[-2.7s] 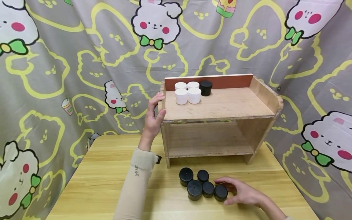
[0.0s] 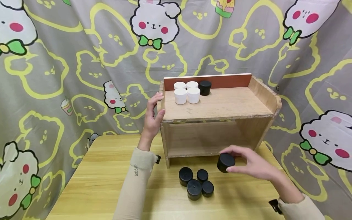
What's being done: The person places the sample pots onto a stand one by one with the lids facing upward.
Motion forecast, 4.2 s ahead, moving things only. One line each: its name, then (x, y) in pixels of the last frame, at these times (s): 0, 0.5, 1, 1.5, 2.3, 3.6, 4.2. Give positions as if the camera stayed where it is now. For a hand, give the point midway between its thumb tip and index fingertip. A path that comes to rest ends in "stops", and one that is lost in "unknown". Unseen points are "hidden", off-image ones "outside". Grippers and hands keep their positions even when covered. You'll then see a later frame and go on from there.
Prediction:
small black sample pot: (225, 163) (225, 143) (226, 122) (221, 104) (212, 92) (208, 92) (207, 93)
right hand: (224, 163) (224, 143) (225, 119) (219, 102) (211, 88) (207, 87) (207, 89)

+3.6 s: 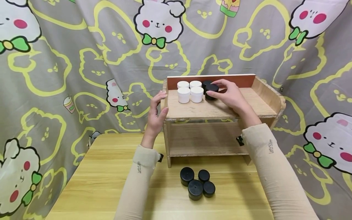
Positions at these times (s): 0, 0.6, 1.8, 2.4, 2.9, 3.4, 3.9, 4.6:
right hand: (211, 87) (211, 89) (211, 90) (223, 89) (225, 118) (213, 150) (210, 173) (211, 188)

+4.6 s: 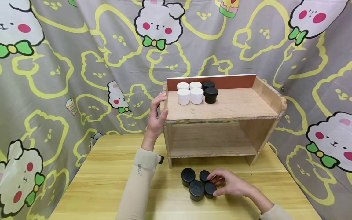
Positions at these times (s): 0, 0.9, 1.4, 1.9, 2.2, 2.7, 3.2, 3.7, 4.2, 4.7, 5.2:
small black sample pot: (210, 190) (210, 190) (211, 186) (211, 179) (211, 176) (214, 169) (216, 161) (219, 152) (221, 138) (225, 118) (229, 104)
right hand: (211, 188) (208, 193) (209, 188) (208, 181) (209, 178) (211, 169) (213, 162) (216, 152) (219, 138) (223, 118) (227, 101)

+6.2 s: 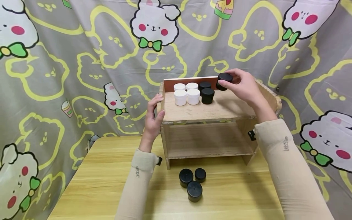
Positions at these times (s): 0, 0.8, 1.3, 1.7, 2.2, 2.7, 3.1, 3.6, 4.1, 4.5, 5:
small black sample pot: (224, 81) (220, 82) (219, 85) (218, 88) stops
right hand: (223, 77) (218, 77) (218, 80) (217, 83) (217, 84) (217, 84) (223, 80) (222, 89) (215, 113) (205, 141) (199, 168)

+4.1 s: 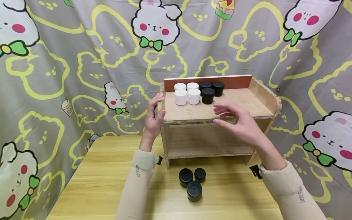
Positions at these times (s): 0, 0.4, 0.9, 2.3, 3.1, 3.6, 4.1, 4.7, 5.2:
small black sample pot: (200, 175) (200, 175) (200, 175) (200, 175) (201, 172) (201, 170) (201, 165) (202, 158) (204, 153)
right hand: (215, 113) (206, 141) (199, 167) (199, 177) (200, 173) (199, 170) (199, 166) (200, 158) (202, 154)

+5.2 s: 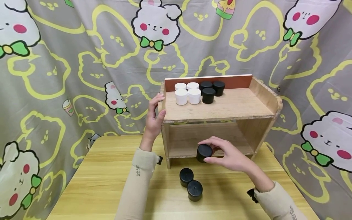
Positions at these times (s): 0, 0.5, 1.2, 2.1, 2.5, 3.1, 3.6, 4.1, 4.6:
small black sample pot: (204, 153) (207, 148) (215, 126) (226, 96) (225, 91) (224, 92) (223, 95) stops
right hand: (202, 153) (205, 148) (215, 125) (225, 93) (226, 87) (225, 89) (223, 90) stops

